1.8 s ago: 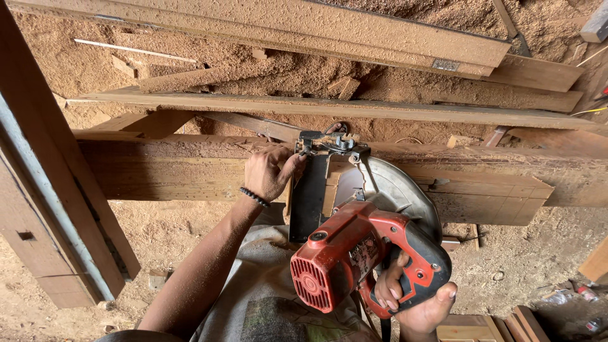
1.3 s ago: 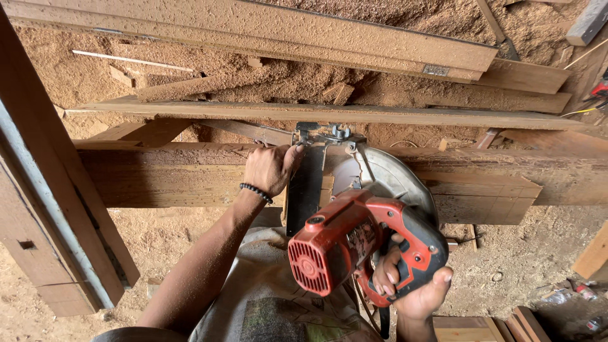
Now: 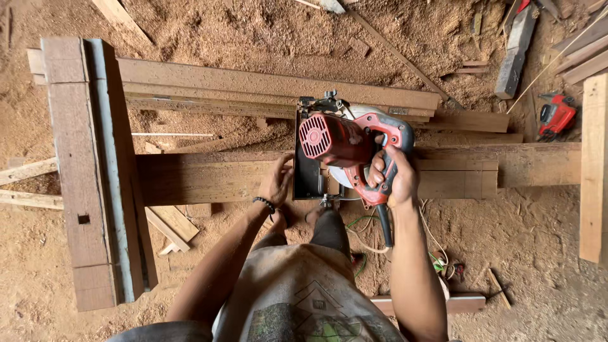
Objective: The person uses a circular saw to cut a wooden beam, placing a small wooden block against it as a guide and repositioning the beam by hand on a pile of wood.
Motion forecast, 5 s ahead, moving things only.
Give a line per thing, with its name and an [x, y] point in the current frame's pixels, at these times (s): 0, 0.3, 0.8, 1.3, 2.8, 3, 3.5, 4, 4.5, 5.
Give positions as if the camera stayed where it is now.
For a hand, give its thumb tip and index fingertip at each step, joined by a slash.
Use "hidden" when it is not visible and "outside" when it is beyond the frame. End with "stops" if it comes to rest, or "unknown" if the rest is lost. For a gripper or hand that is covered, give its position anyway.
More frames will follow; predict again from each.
red circular saw: [347, 147] [358, 153] [523, 215] [606, 265] [349, 238] [352, 237] [352, 235] [350, 231] [350, 228] [350, 226]
short pale wooden beam with cut lines: [423, 178] [424, 176] [385, 177] [403, 175] [398, 171] [397, 170] [393, 167] stops
left hand: [295, 175]/[295, 159] [294, 172]/[296, 155] [324, 211]/[353, 177] [387, 252]/[375, 221] [293, 202]/[293, 158] [296, 194]/[293, 157] [301, 191]/[295, 160] [301, 188]/[295, 161] stops
right hand: [393, 145]/[380, 169] [398, 167]/[391, 181] [542, 283]/[549, 251] outside [394, 272]/[380, 250] [421, 262]/[384, 249] [428, 254]/[387, 251] [424, 248]/[387, 249] [422, 244]/[387, 247] [423, 242]/[387, 244]

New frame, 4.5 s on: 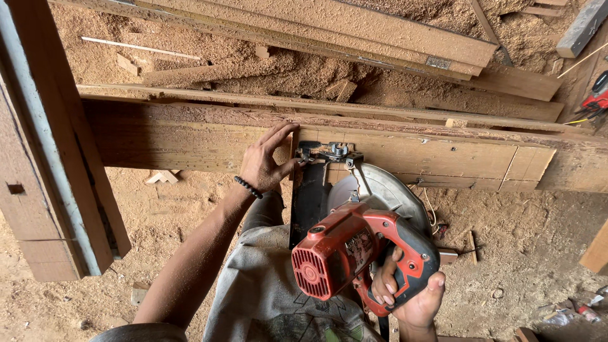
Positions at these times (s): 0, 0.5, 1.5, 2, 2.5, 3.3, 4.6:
red circular saw: [354, 237] [355, 233] [359, 222] [360, 214] [362, 207] [364, 197] [372, 154]
short pale wooden beam with cut lines: [423, 160] [424, 158] [430, 149] [432, 147] [437, 143] [441, 138] [466, 116]
left hand: [301, 166]/[297, 131] [301, 163]/[298, 132] [303, 150]/[297, 135] [304, 144]/[296, 137] [304, 139]/[294, 139] [300, 132]/[287, 141] [304, 99]/[284, 137]
right hand: [440, 283]/[394, 267] [441, 281]/[395, 264] [449, 268]/[398, 251] [451, 260]/[401, 243] [453, 251]/[404, 236] [458, 238]/[408, 224] [490, 192]/[414, 173]

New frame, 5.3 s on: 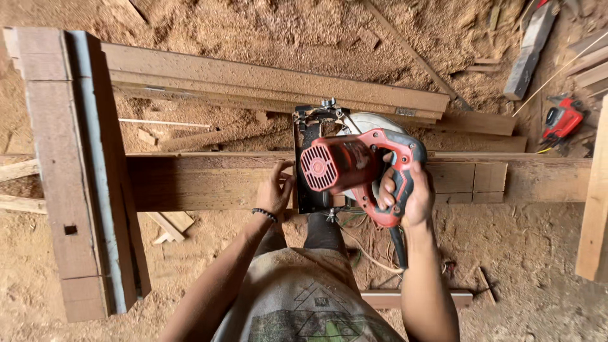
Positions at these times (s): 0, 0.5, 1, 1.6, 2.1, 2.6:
red circular saw: [353, 163] [391, 208] [477, 306] [396, 251] [339, 235] hidden
short pale wooden beam with cut lines: [439, 181] [455, 193] [404, 185] [195, 203] [60, 180] [71, 105]
left hand: [294, 183]/[294, 169] [293, 177]/[295, 164] [366, 210]/[395, 171] [218, 251]/[180, 216] [123, 214]/[56, 192] [284, 155]/[278, 121]
right hand: [423, 164]/[387, 182] [426, 252]/[421, 240] outside/[484, 326] [418, 285]/[406, 254] [365, 263]/[355, 232] unknown

